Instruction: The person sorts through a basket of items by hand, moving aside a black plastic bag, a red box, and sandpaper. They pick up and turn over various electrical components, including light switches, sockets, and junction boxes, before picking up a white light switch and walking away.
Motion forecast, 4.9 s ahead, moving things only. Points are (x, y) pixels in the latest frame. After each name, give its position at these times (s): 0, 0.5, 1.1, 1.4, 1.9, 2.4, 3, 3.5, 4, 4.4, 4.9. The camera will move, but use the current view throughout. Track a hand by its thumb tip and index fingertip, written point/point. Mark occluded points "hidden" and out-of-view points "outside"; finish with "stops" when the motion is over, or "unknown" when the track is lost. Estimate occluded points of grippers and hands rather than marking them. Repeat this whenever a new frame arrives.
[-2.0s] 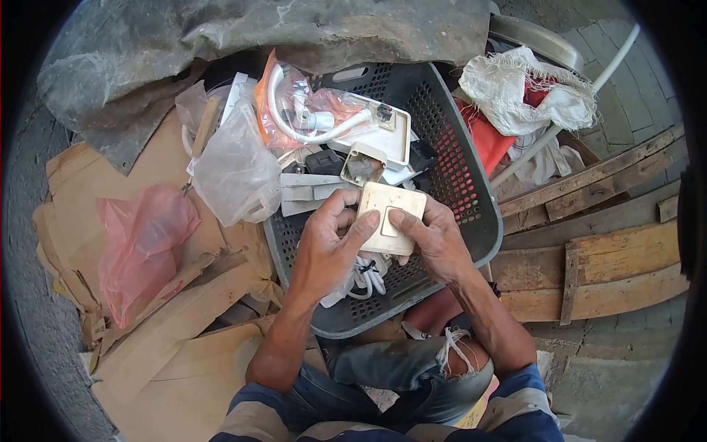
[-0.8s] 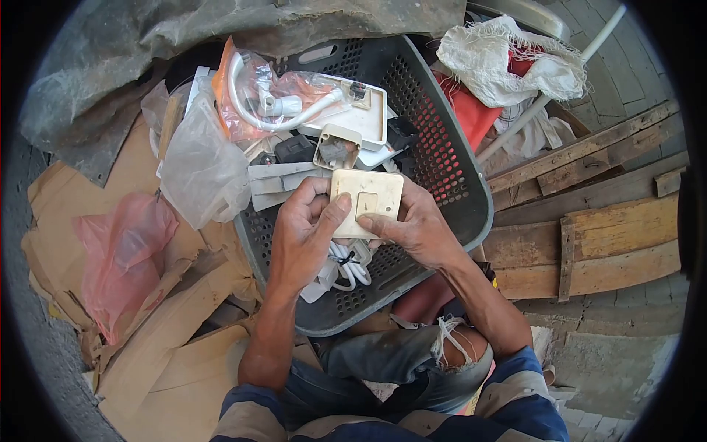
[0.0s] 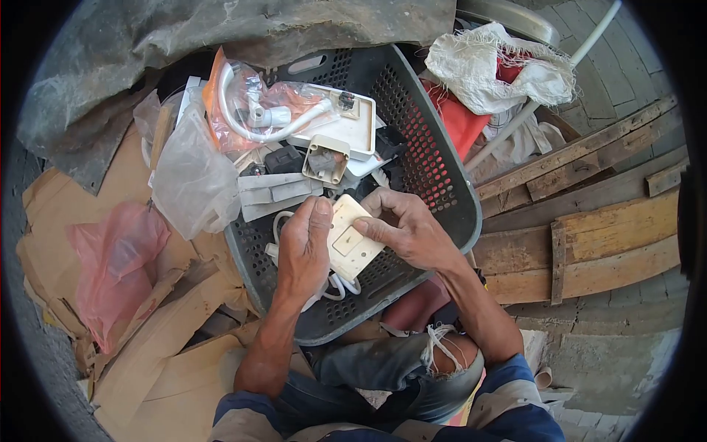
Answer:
white square light switch: (350, 238) (343, 237) (351, 251) (355, 235) (344, 217) (342, 216) (330, 213) (321, 216) (324, 221) (320, 217) (319, 222)
left hand: (323, 200)/(337, 217) (324, 201)/(328, 220) (321, 203)/(347, 223) (354, 214)/(345, 194) (355, 226)/(339, 187) (344, 216)/(332, 187) (303, 206)/(327, 164) (297, 213)/(315, 165) (296, 218)/(322, 167) (334, 251)/(324, 182) (340, 251)/(328, 187)
right hand: (353, 221)/(366, 227) (351, 221)/(367, 234) (346, 215)/(360, 224) (376, 188)/(361, 206) (360, 213)/(362, 193) (362, 205)/(359, 191) (361, 246)/(350, 239) (361, 236)/(369, 207) (356, 245)/(365, 210) (348, 242)/(360, 208) (349, 245)/(359, 212)

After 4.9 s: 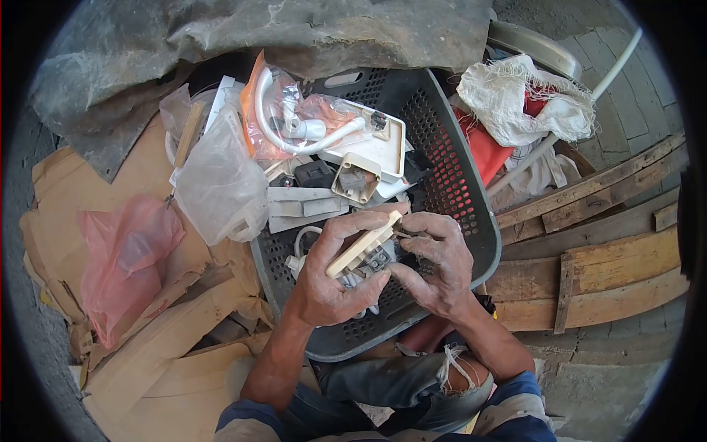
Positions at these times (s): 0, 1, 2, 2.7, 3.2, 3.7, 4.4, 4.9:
white square light switch: (365, 245) (366, 245) (396, 239) (393, 247) (393, 248) (386, 239) (417, 312) (554, 336)
left hand: (383, 275)/(380, 213) (345, 211)/(371, 206) (398, 255)/(373, 184) (370, 220)/(361, 220) (363, 218)/(365, 221) (377, 225)/(368, 204) (449, 308)/(356, 247) (563, 320)/(537, 302)
right hand: (387, 268)/(405, 239) (392, 252)/(395, 225) (407, 239)/(386, 218) (412, 226)/(375, 224) (407, 229)/(375, 226) (398, 230)/(368, 224) (455, 282)/(404, 279) (588, 344)/(557, 336)

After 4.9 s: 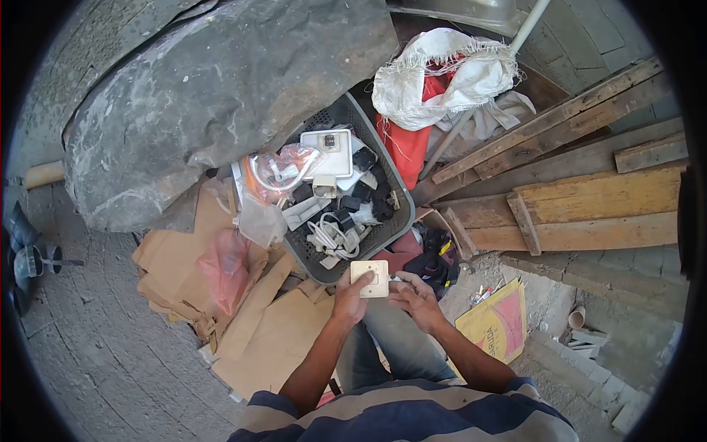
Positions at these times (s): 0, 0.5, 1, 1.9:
white square light switch: (369, 278) (287, 405) outside (470, 315)
left hand: (367, 273)/(364, 263) (281, 396)/(278, 390) outside/(235, 435) (480, 302)/(467, 302)
right hand: (402, 286)/(398, 277) (573, 289)/(582, 287) (644, 210)/(662, 208) (634, 242)/(641, 232)

